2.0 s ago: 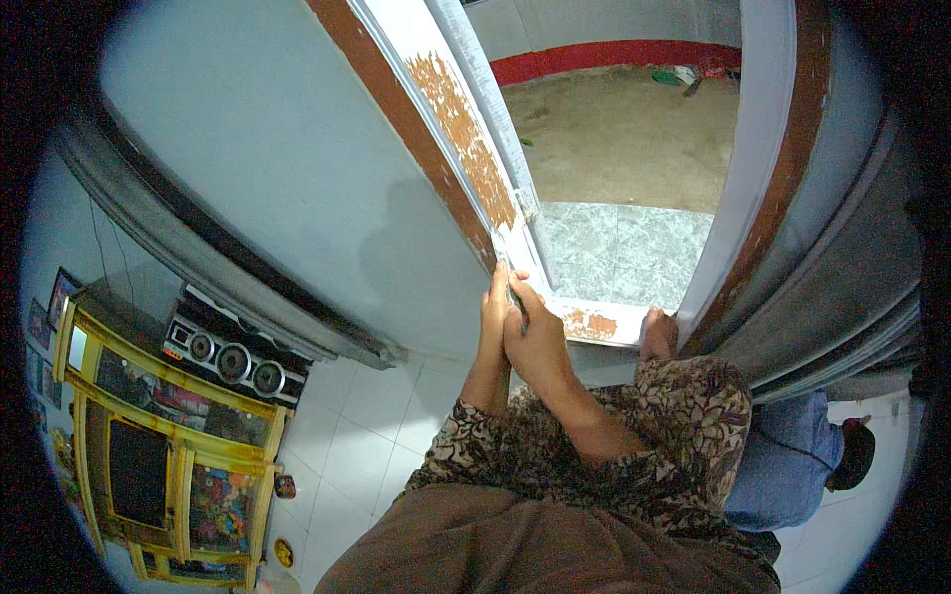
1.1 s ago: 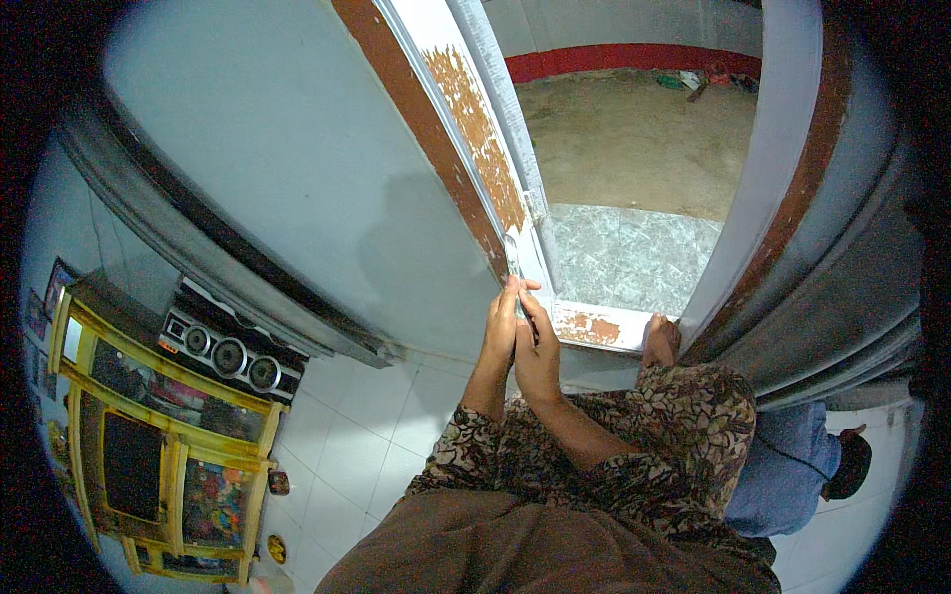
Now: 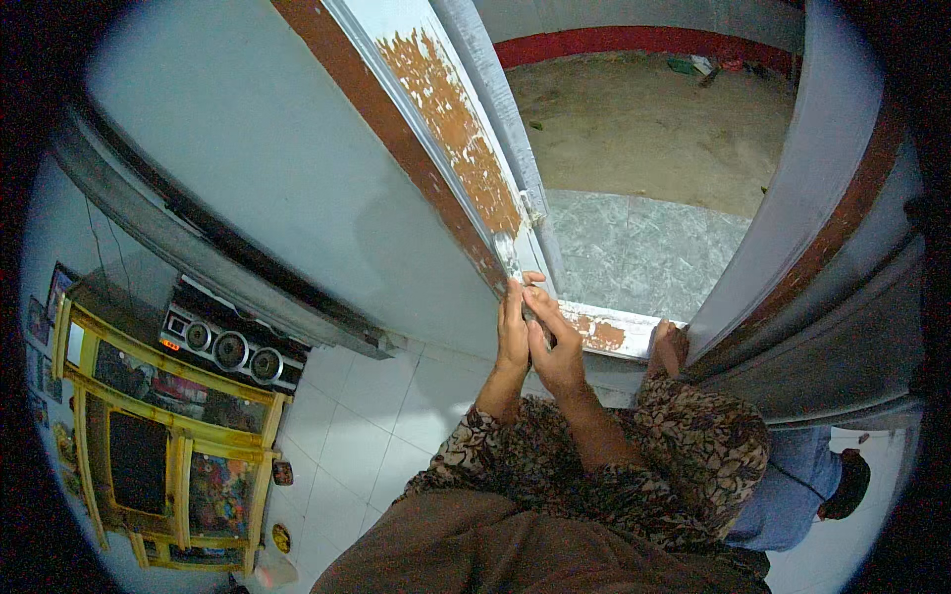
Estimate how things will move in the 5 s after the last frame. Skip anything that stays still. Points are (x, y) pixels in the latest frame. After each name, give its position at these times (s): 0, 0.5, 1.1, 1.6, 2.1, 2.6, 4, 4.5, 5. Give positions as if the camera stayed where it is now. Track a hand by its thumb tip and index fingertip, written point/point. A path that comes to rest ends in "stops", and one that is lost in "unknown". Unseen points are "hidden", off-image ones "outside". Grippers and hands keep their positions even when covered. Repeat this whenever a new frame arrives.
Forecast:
left hand: (504, 282)/(536, 279) (507, 280)/(541, 274) (509, 279)/(541, 273) (509, 284)/(544, 273) (507, 281)/(539, 274) (507, 277)/(543, 266) (510, 266)/(541, 261) (509, 262)/(542, 263) (510, 258)/(543, 267)
right hand: (532, 325)/(528, 296) (535, 321)/(530, 293) (542, 320)/(534, 291) (542, 323)/(535, 294) (537, 321)/(531, 292) (538, 318)/(532, 287) (538, 310)/(531, 277) (537, 306)/(533, 275) (537, 308)/(537, 290)

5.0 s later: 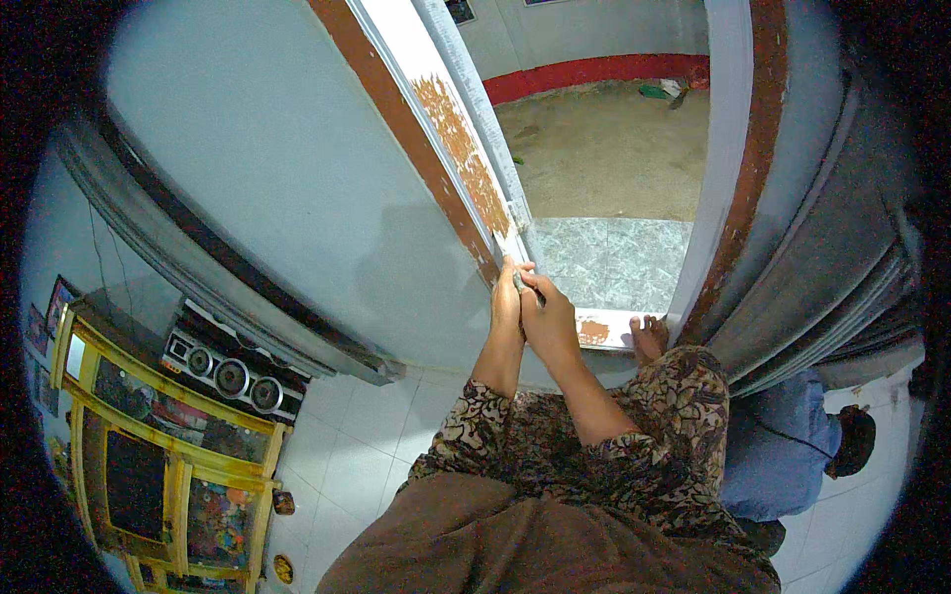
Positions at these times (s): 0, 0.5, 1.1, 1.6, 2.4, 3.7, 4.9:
left hand: (502, 256)/(530, 264) (496, 254)/(525, 263) (492, 272)/(520, 276) (492, 273)/(521, 278) (496, 268)/(521, 278) (493, 266)/(523, 269) (497, 260)/(525, 269)
right hand: (527, 290)/(526, 278) (516, 292)/(518, 275) (517, 307)/(518, 288) (516, 309)/(517, 288) (513, 307)/(514, 285) (518, 307)/(518, 284) (520, 297)/(520, 278)

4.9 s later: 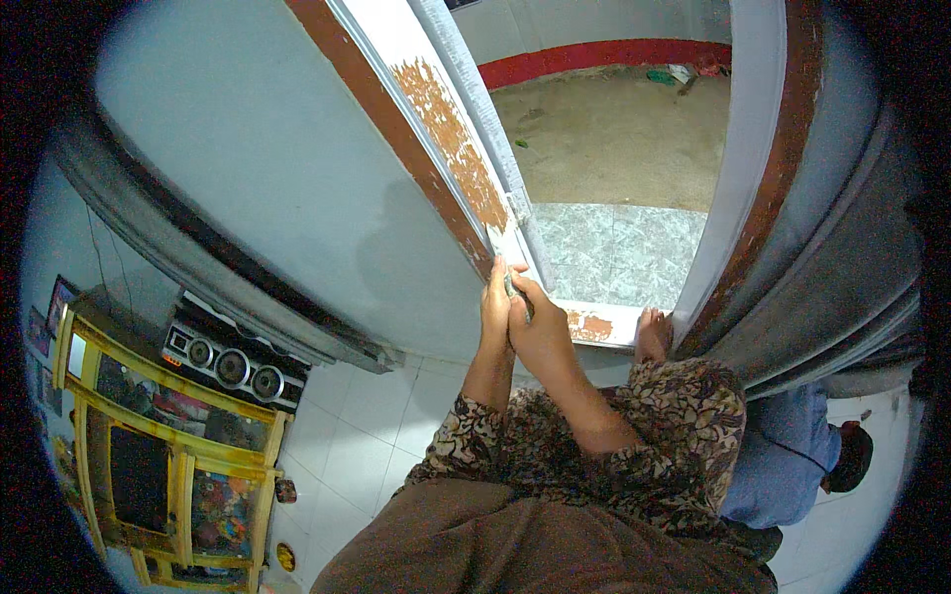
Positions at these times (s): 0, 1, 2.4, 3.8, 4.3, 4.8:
left hand: (494, 256)/(524, 265) (494, 274)/(523, 284) (500, 267)/(528, 275) (493, 282)/(531, 280) stops
right hand: (518, 298)/(518, 276) (519, 316)/(518, 295) (520, 304)/(522, 282) (524, 321)/(524, 295) (530, 301)/(528, 283) (526, 301)/(525, 283)

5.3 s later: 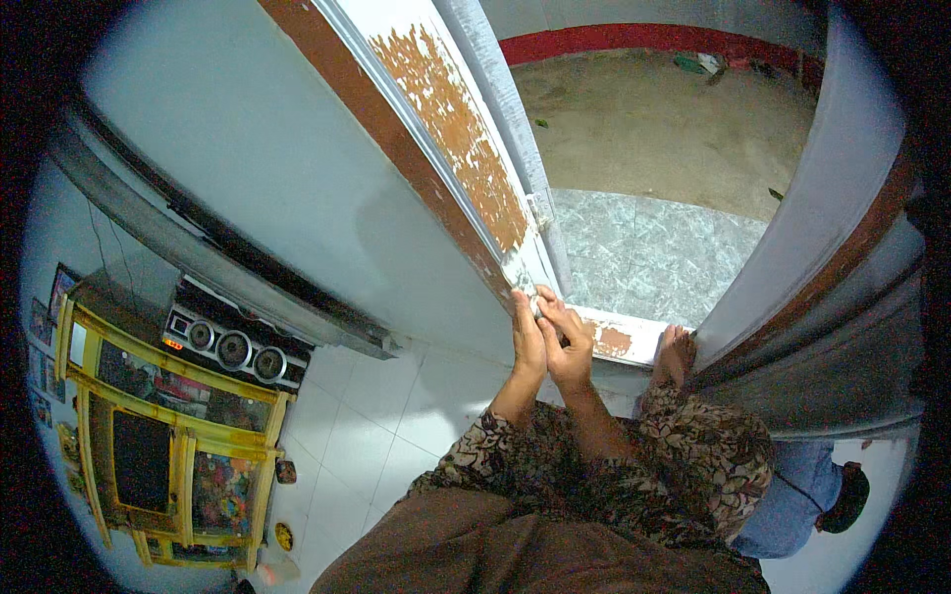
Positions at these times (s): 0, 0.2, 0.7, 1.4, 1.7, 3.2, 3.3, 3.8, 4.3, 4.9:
paint-stained metal scraper with black handle: (526, 288) (525, 280) (525, 289) (526, 291) (526, 287) (524, 280) (523, 278) (521, 277) (520, 281) (516, 272)
left hand: (506, 288)/(546, 294) (505, 289)/(548, 297) (506, 292)/(547, 302) (508, 290)/(547, 299) (504, 289)/(546, 296) (501, 285)/(543, 295) (500, 283)/(544, 294) (499, 284)/(543, 294) (500, 282)/(541, 293) (494, 272)/(535, 289)

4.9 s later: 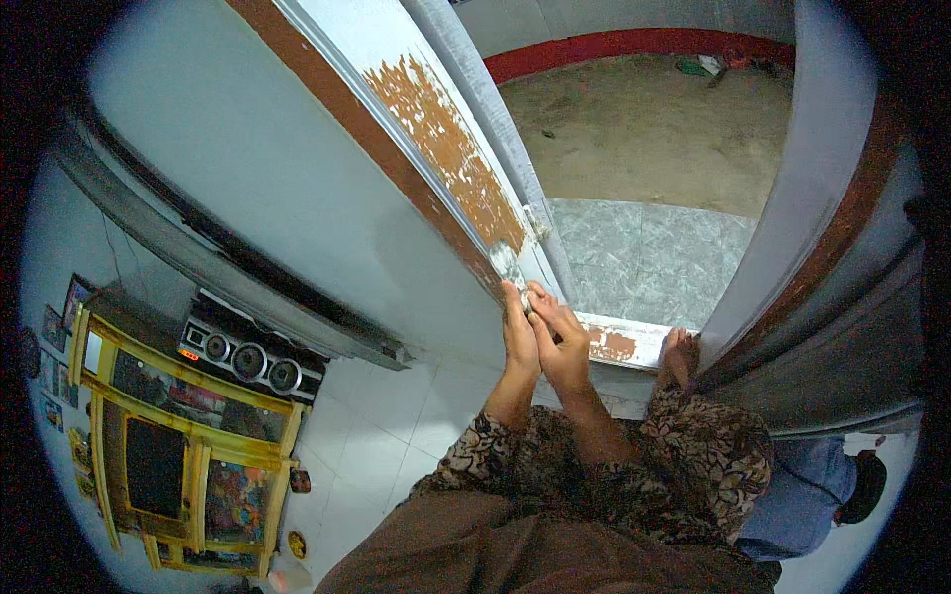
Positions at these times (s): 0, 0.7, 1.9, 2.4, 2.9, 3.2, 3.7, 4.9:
left hand: (495, 281)/(535, 295) (492, 272)/(534, 280) (489, 275)/(534, 285) (492, 277)/(535, 281) (491, 274)/(535, 274) (491, 271)/(535, 271) (495, 284)/(534, 293) (513, 294)/(540, 314)
right hand: (533, 319)/(533, 294) (538, 318)/(532, 287) (534, 319)/(530, 288) (528, 313)/(526, 286) (530, 304)/(527, 279) (529, 303)/(525, 276) (531, 321)/(525, 291) (533, 329)/(534, 309)

